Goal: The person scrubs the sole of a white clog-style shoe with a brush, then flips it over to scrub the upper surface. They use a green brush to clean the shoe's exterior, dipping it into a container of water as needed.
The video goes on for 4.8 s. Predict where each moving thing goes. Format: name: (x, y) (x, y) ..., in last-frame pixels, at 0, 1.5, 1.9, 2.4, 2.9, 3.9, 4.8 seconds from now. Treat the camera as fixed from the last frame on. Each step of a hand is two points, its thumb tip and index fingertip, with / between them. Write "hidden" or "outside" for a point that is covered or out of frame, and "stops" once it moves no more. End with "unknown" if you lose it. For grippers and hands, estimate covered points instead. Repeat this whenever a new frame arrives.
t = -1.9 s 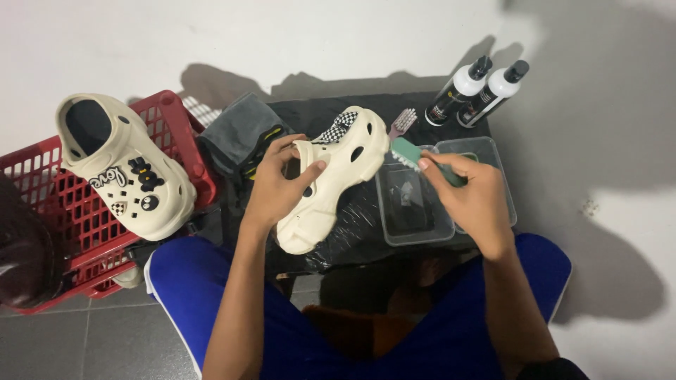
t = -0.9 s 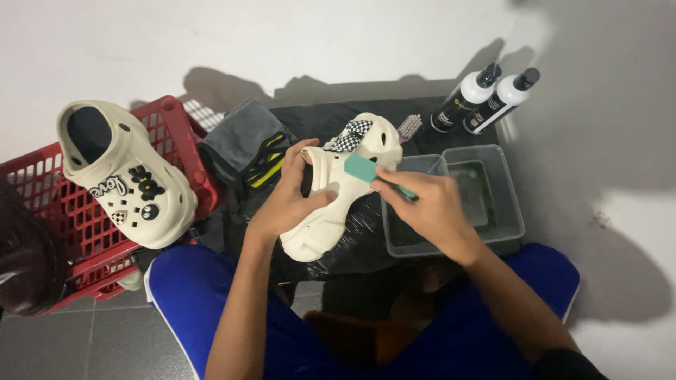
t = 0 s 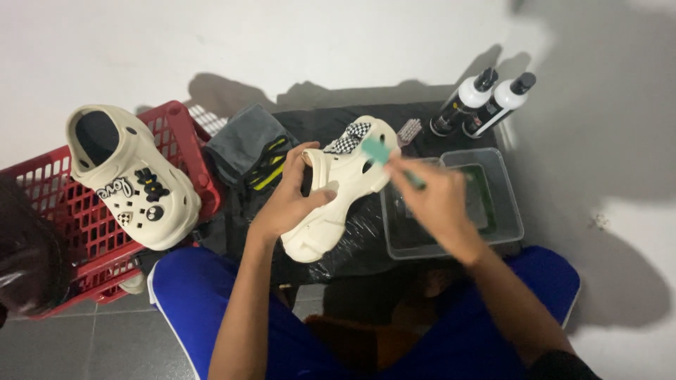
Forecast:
green scrub brush: (392, 161) (373, 184) (383, 171) (404, 151) (388, 169) (396, 158) (393, 166)
left hand: (337, 194)/(326, 162) (337, 194)/(320, 174) stops
right hand: (391, 171)/(390, 163) (371, 192)/(372, 179) (383, 179)/(385, 169) (399, 160)/(404, 150) (386, 178)/(389, 165) (395, 168)/(394, 157) (392, 177)/(395, 164)

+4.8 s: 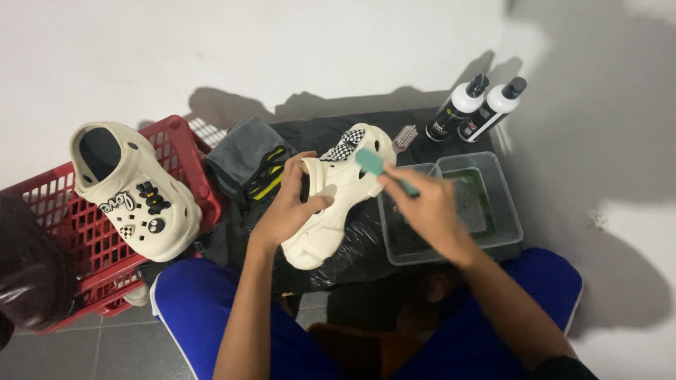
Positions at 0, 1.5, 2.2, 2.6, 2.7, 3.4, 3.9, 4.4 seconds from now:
green scrub brush: (384, 171) (376, 179) (370, 179) (370, 181) (370, 180) (355, 205) (420, 181) (407, 201)
left hand: (335, 200)/(314, 184) (334, 199)/(317, 180) (331, 199)/(310, 184) (322, 191)/(308, 149) (325, 192)/(307, 159) (313, 181)/(306, 176) (317, 173)/(315, 170) (315, 178)/(314, 172)
right hand: (384, 182)/(386, 170) (376, 190)/(375, 177) (369, 187)/(370, 172) (367, 189)/(369, 173) (367, 189)/(370, 171) (356, 215)/(355, 203) (421, 184)/(422, 176) (405, 207)/(412, 202)

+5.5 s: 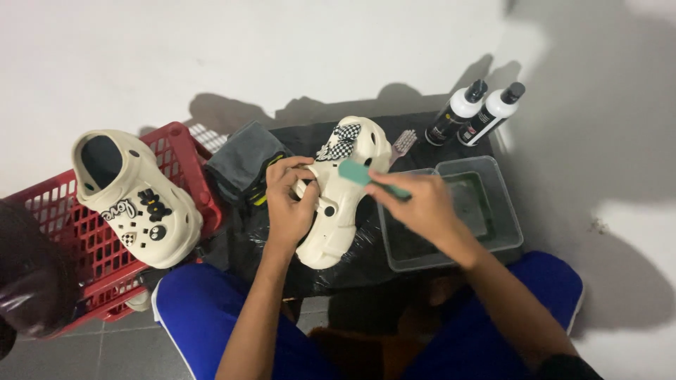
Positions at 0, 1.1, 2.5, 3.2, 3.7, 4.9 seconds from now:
green scrub brush: (373, 180) (403, 156) (393, 170) (386, 170) (361, 208) (358, 211)
right hand: (374, 189)/(373, 179) (396, 166)/(401, 155) (390, 179)/(391, 167) (384, 179)/(385, 165) (363, 220)/(361, 208) (359, 223)/(358, 210)

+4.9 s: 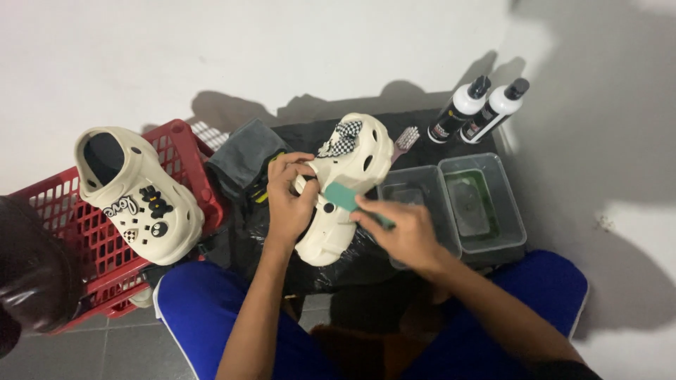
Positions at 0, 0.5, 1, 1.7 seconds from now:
green scrub brush: (358, 205) (368, 185) stops
right hand: (360, 216)/(358, 204) (366, 198)/(366, 187) (365, 196)/(365, 183) (366, 197)/(369, 176)

